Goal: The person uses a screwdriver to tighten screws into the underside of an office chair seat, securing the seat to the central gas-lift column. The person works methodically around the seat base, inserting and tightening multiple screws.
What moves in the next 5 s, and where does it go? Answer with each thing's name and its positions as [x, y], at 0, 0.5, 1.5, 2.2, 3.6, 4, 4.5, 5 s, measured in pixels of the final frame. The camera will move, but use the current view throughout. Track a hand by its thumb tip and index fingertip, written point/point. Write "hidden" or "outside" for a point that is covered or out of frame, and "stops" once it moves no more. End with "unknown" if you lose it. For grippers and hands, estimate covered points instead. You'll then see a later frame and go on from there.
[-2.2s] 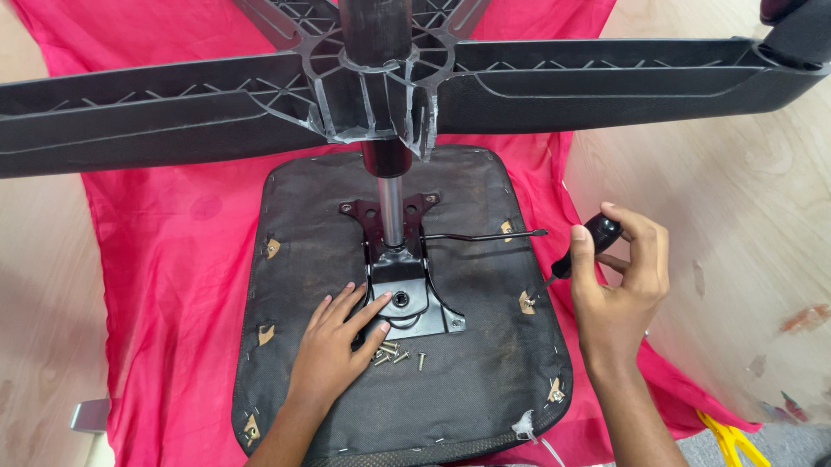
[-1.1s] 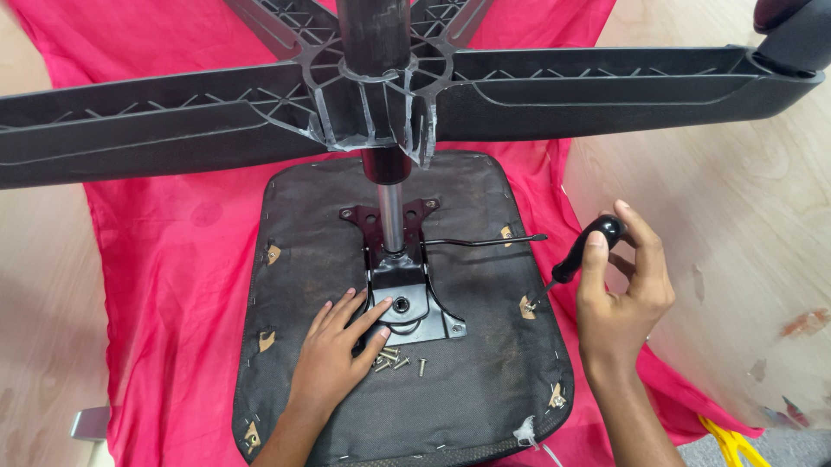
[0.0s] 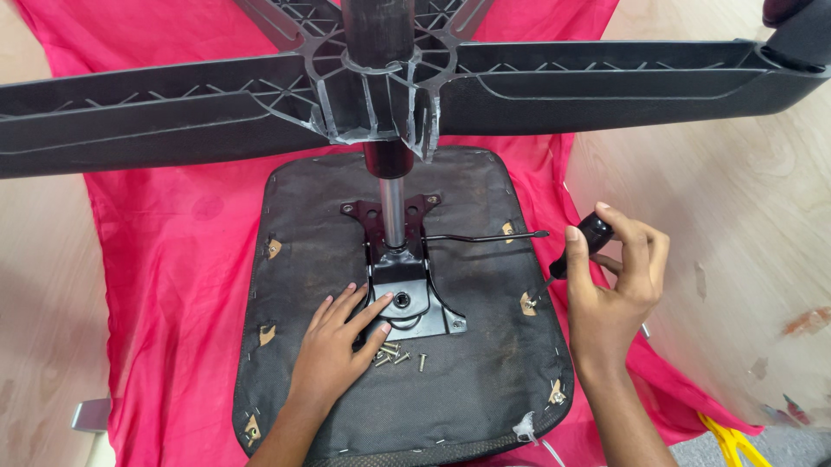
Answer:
black-handled screwdriver: [575, 252] [573, 247] [585, 247] [599, 247] [593, 248] [591, 250] [586, 255] [573, 258]
left hand: [387, 327]/[388, 294] [386, 327]/[389, 294] [528, 328]/[529, 295] [536, 305]/[521, 296] [528, 303]/[526, 296] [525, 301]/[526, 295] [523, 300]/[525, 295] [445, 290]/[445, 281]
right hand: [575, 228]/[600, 204] [578, 219]/[598, 195] [597, 227]/[617, 197] [618, 230]/[645, 198] [606, 229]/[636, 201] [601, 231]/[626, 204] [584, 235]/[616, 213] [584, 233]/[599, 212]

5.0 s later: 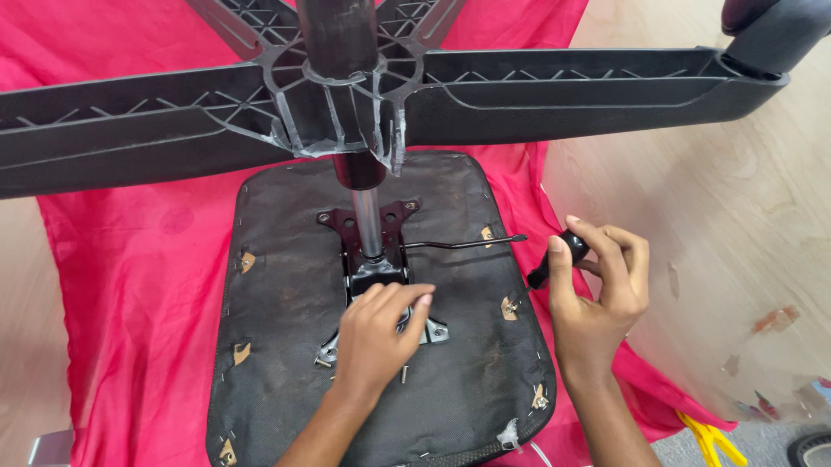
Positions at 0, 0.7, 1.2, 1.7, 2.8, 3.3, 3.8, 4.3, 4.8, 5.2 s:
left hand: [426, 301]/[426, 292] [355, 339]/[337, 308] [353, 338]/[338, 309] [352, 336]/[337, 309] [351, 334]/[338, 312] [348, 333]/[337, 313] stops
right hand: [560, 241]/[574, 220] [549, 235]/[572, 214] [568, 226]/[593, 211] [584, 236]/[595, 214] [572, 232]/[596, 200] [573, 224]/[579, 201] [558, 228]/[572, 206] [575, 236]/[601, 202] [566, 232]/[577, 206] [573, 235]/[579, 208]

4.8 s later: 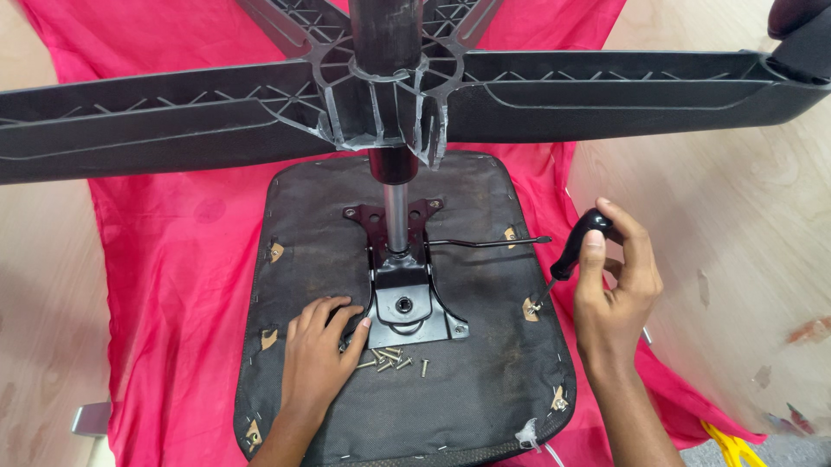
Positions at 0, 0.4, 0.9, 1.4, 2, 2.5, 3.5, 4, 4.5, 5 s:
black-handled screwdriver: [575, 253] [577, 256] [578, 254] [578, 253] [576, 254] [577, 256] [580, 252] [606, 253] [546, 305] [548, 306]
right hand: [591, 231]/[602, 205] [598, 233]/[604, 207] [577, 229]/[598, 206] [585, 223]/[601, 200] [593, 233]/[600, 205] [573, 230]/[597, 203] [592, 226]/[606, 197] [646, 215]/[645, 198] [513, 300]/[540, 311] [525, 306]/[544, 317]

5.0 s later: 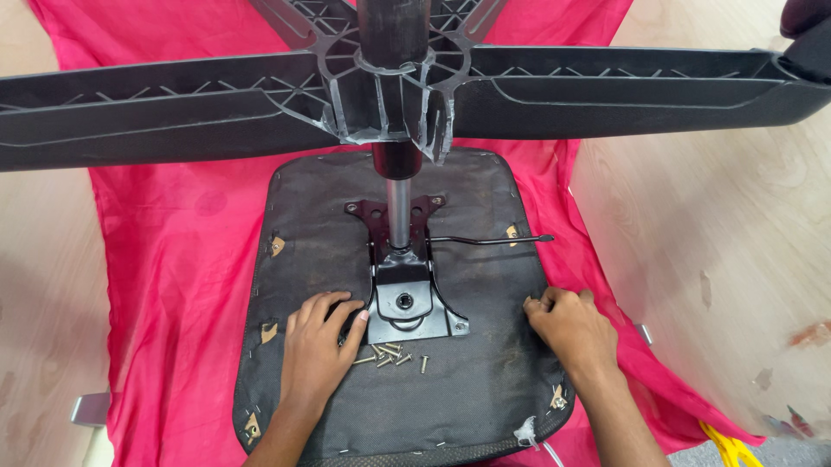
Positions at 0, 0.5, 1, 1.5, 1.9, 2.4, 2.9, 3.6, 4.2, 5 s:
black-handled screwdriver: [549, 304] hidden hidden hidden hidden hidden hidden hidden [471, 316] [413, 323]
silver screw: [538, 302] [537, 303] [537, 302] [537, 302] [537, 301] [537, 302] [538, 302] [539, 302] [447, 325] [391, 354]
right hand: [525, 304]/[545, 315] [527, 304]/[545, 308] [526, 299]/[546, 310] [523, 301]/[550, 308] [527, 300]/[545, 296] [532, 298]/[545, 293] [530, 297]/[546, 295] [534, 297]/[545, 295] [452, 330]/[454, 317] [394, 368]/[398, 351]

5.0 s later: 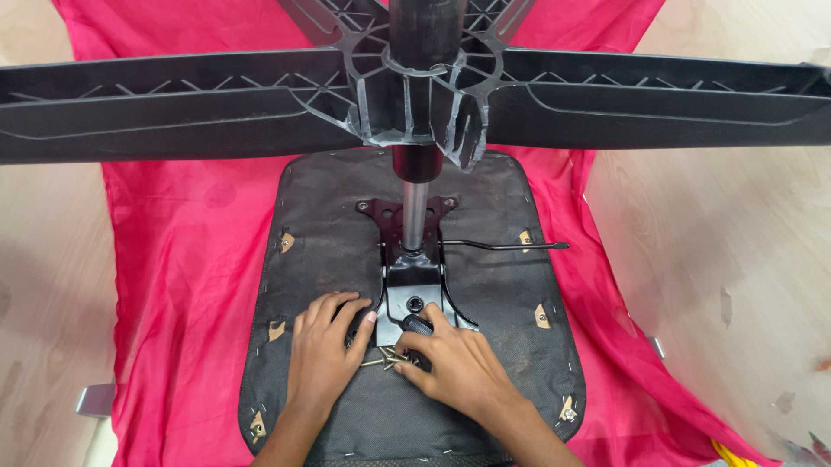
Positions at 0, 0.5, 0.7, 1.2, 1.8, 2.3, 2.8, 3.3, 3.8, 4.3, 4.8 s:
black-handled screwdriver: [418, 327] [425, 329] [428, 327] [423, 331] [503, 304] [486, 322] [488, 321] [487, 320] [503, 311] [498, 317] [491, 322]
silver screw: hidden hidden hidden hidden [336, 346] [352, 330] [348, 333] [348, 334] [332, 345] stops
left hand: [372, 317]/[364, 301] [375, 323]/[367, 302] [369, 324]/[369, 302] [371, 339]/[369, 299] [348, 341]/[344, 320] [346, 336]/[346, 327] [344, 335]/[343, 327] [344, 337]/[343, 330] [329, 329]/[330, 313] [347, 334]/[345, 327] [346, 334]/[344, 326]
right hand: [398, 372]/[402, 354] [401, 377]/[403, 351] [413, 357]/[404, 347] [406, 361]/[402, 351] [479, 298]/[491, 272] [464, 332]/[467, 299] [472, 336]/[470, 298] [470, 333]/[470, 299] [483, 305]/[486, 277] [470, 322]/[476, 299] [468, 335]/[473, 303]

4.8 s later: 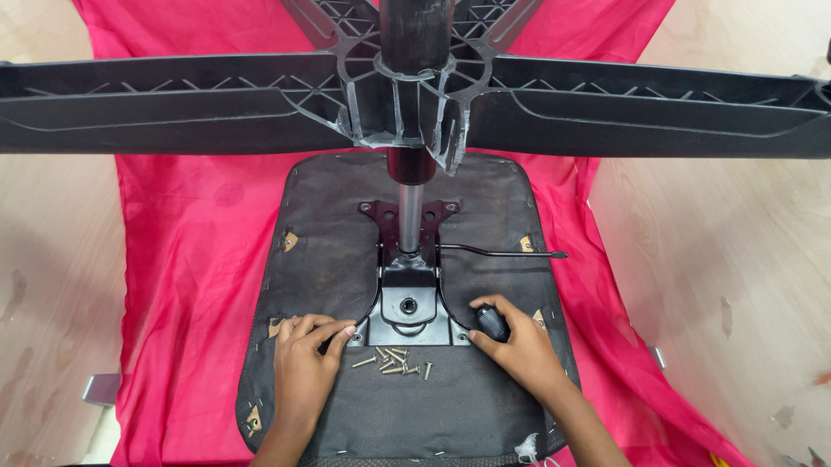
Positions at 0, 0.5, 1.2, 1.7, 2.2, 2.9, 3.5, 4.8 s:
black-handled screwdriver: [493, 324] [542, 322] [605, 334] [616, 334] [607, 350] [596, 369] [602, 363] [605, 358]
left hand: [350, 330]/[348, 322] [395, 347]/[392, 334] [552, 433]/[554, 417] [556, 429]/[556, 413] [556, 427]/[553, 412] [554, 424]/[554, 407] [363, 281]/[364, 270] [313, 299]/[312, 294]
right hand: [470, 336]/[477, 304] [534, 280]/[530, 268] [605, 290]/[612, 280] [626, 291]/[637, 280] [608, 314]/[625, 298] [632, 324]/[609, 331] [637, 312]/[606, 328] [640, 308]/[631, 313]

